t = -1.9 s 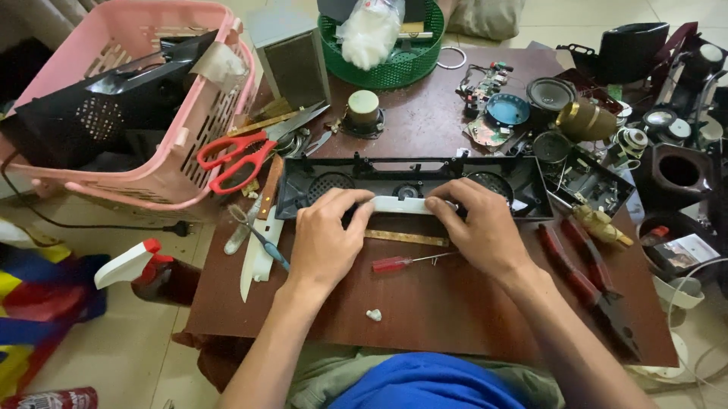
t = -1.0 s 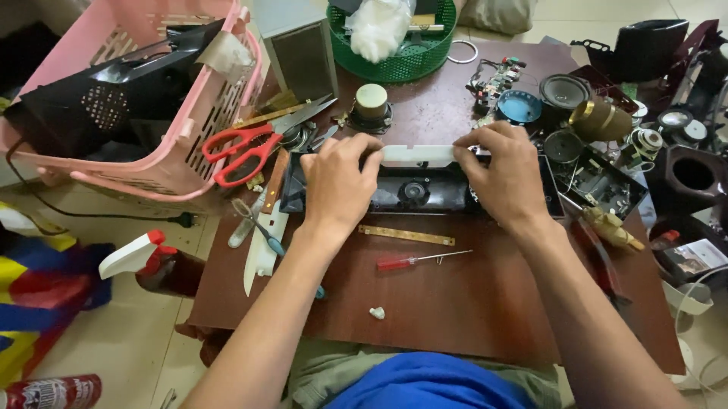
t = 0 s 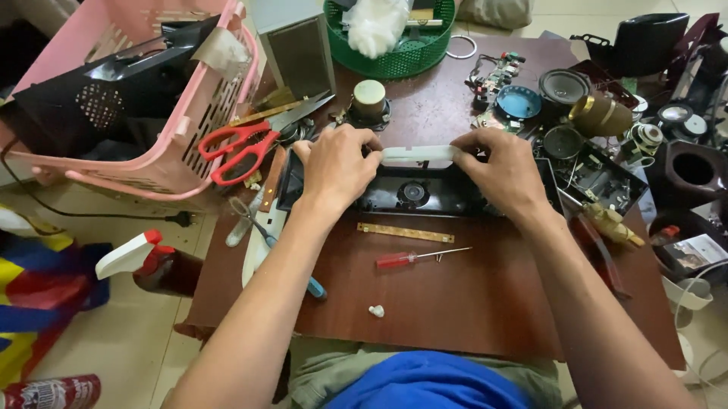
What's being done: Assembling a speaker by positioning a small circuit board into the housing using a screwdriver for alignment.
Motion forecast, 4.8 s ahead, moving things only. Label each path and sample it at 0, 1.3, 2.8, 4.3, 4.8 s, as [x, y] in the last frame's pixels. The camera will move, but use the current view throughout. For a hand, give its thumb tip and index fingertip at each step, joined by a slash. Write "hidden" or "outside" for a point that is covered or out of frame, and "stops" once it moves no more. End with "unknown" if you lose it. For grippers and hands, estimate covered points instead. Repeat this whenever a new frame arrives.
left hand: [375, 153]/[380, 153] [390, 158]/[394, 152] [395, 162]/[405, 157] [373, 165]/[373, 155] [373, 166]/[373, 153]
right hand: [454, 155]/[452, 140] [414, 178]/[414, 166] [460, 172]/[455, 153] [452, 170]/[453, 155] [458, 175]/[460, 149]

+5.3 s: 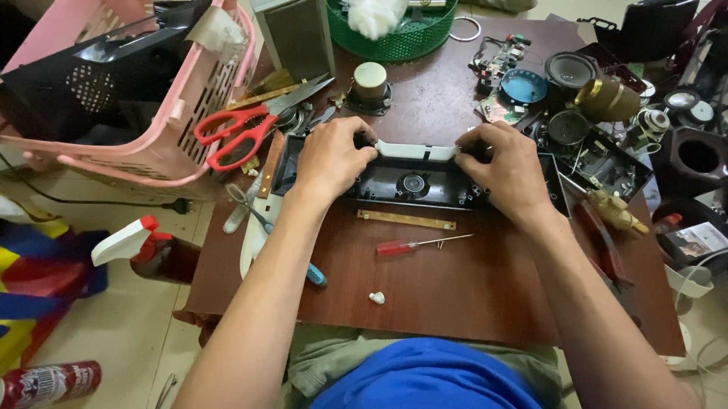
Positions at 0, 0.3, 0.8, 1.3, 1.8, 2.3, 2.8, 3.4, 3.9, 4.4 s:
narrow brown circuit board: [406, 219] [406, 219] [406, 219] [406, 219] [406, 219] [406, 219] [409, 221] [421, 215] [420, 140] [419, 143]
left hand: [372, 153]/[372, 139] [372, 151]/[372, 137] [369, 154]/[372, 138] [367, 154]/[373, 139] [369, 155]/[373, 139] [406, 212]/[411, 205] [387, 238]/[387, 222] [391, 221]/[384, 225] [399, 132]/[398, 134] [398, 140]/[398, 143]
right hand: [460, 158]/[461, 141] [459, 159]/[459, 143] [455, 156]/[460, 144] [454, 159]/[456, 144] [456, 165]/[459, 145] [458, 164]/[462, 143] [459, 165]/[462, 146] [460, 168]/[463, 144] [476, 155]/[463, 140] [475, 149]/[462, 139]

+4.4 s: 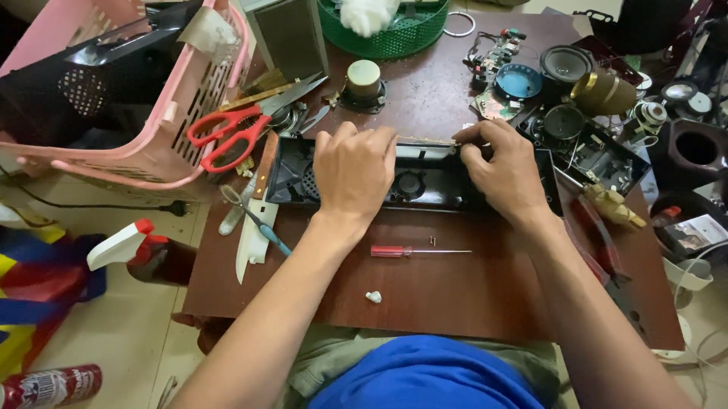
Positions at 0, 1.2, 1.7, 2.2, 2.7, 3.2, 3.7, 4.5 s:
narrow brown circuit board: [413, 140] [411, 145] [410, 146] [411, 147] [410, 145] [411, 144] [413, 125] [413, 130]
left hand: [391, 137]/[391, 140] [363, 145]/[363, 138] [357, 157]/[365, 139] [361, 153]/[363, 139] [362, 148]/[361, 139] [361, 148]/[363, 141] [359, 146]/[362, 131] [366, 127]/[370, 119]

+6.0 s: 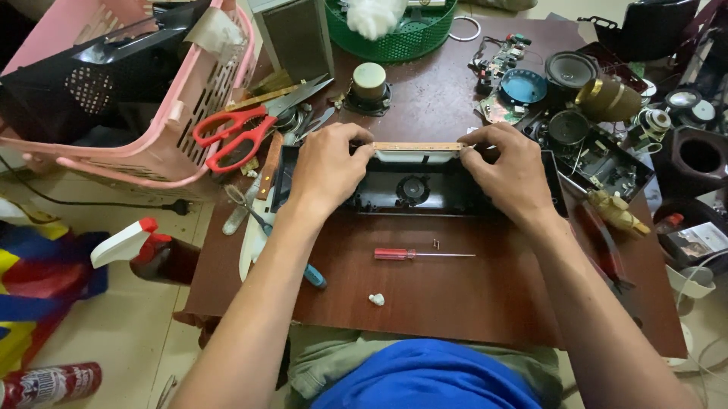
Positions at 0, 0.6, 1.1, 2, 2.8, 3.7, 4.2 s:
narrow brown circuit board: [417, 147] [414, 146] [413, 145] [416, 142] [428, 124] [424, 138] [417, 143]
left hand: [368, 146]/[372, 142] [363, 151]/[371, 143] [361, 148]/[371, 143] [360, 153]/[369, 137] [434, 133]/[428, 143] [381, 151]/[389, 145] [375, 152]/[388, 147]
right hand: [464, 150]/[462, 138] [463, 149]/[461, 139] [463, 146]/[459, 137] [466, 142]/[463, 134] [424, 159]/[437, 150] [457, 189]/[460, 165] [466, 154]/[468, 124]

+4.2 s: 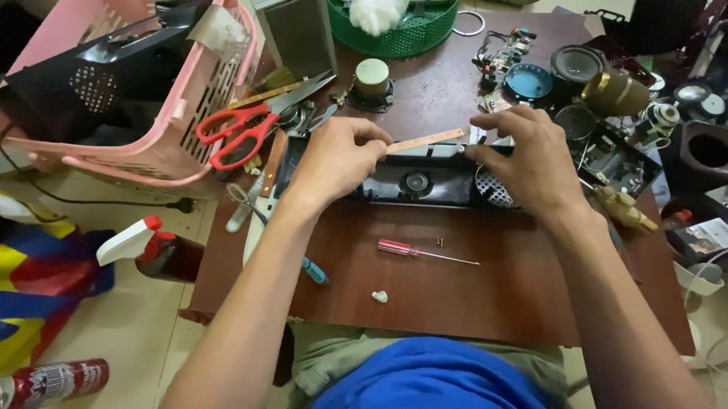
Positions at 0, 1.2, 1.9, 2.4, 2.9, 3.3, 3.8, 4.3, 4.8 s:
left hand: [380, 150]/[393, 144] [393, 140]/[401, 133] [364, 144]/[376, 130] [370, 142]/[374, 134] [368, 144]/[374, 137] [368, 145]/[375, 138] [376, 140]/[376, 137] stops
right hand: [471, 151]/[474, 121] [473, 149]/[474, 134] [473, 151]/[471, 139] stops

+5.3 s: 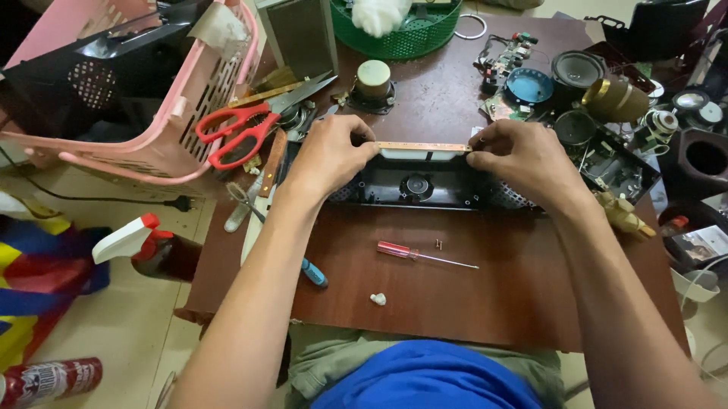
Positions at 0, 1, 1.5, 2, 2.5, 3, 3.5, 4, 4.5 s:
long black plastic speaker housing: [421, 178] [422, 181] [422, 180] [420, 178] [421, 177] [421, 178] [423, 181] [423, 183] [418, 193]
left hand: [371, 146]/[374, 141] [373, 148]/[373, 142] [371, 150]/[371, 144] [373, 148]/[375, 145] [372, 147]/[374, 145] [370, 148]/[373, 143] [408, 142]/[415, 147] [406, 149]/[413, 154] [409, 163]/[408, 162]

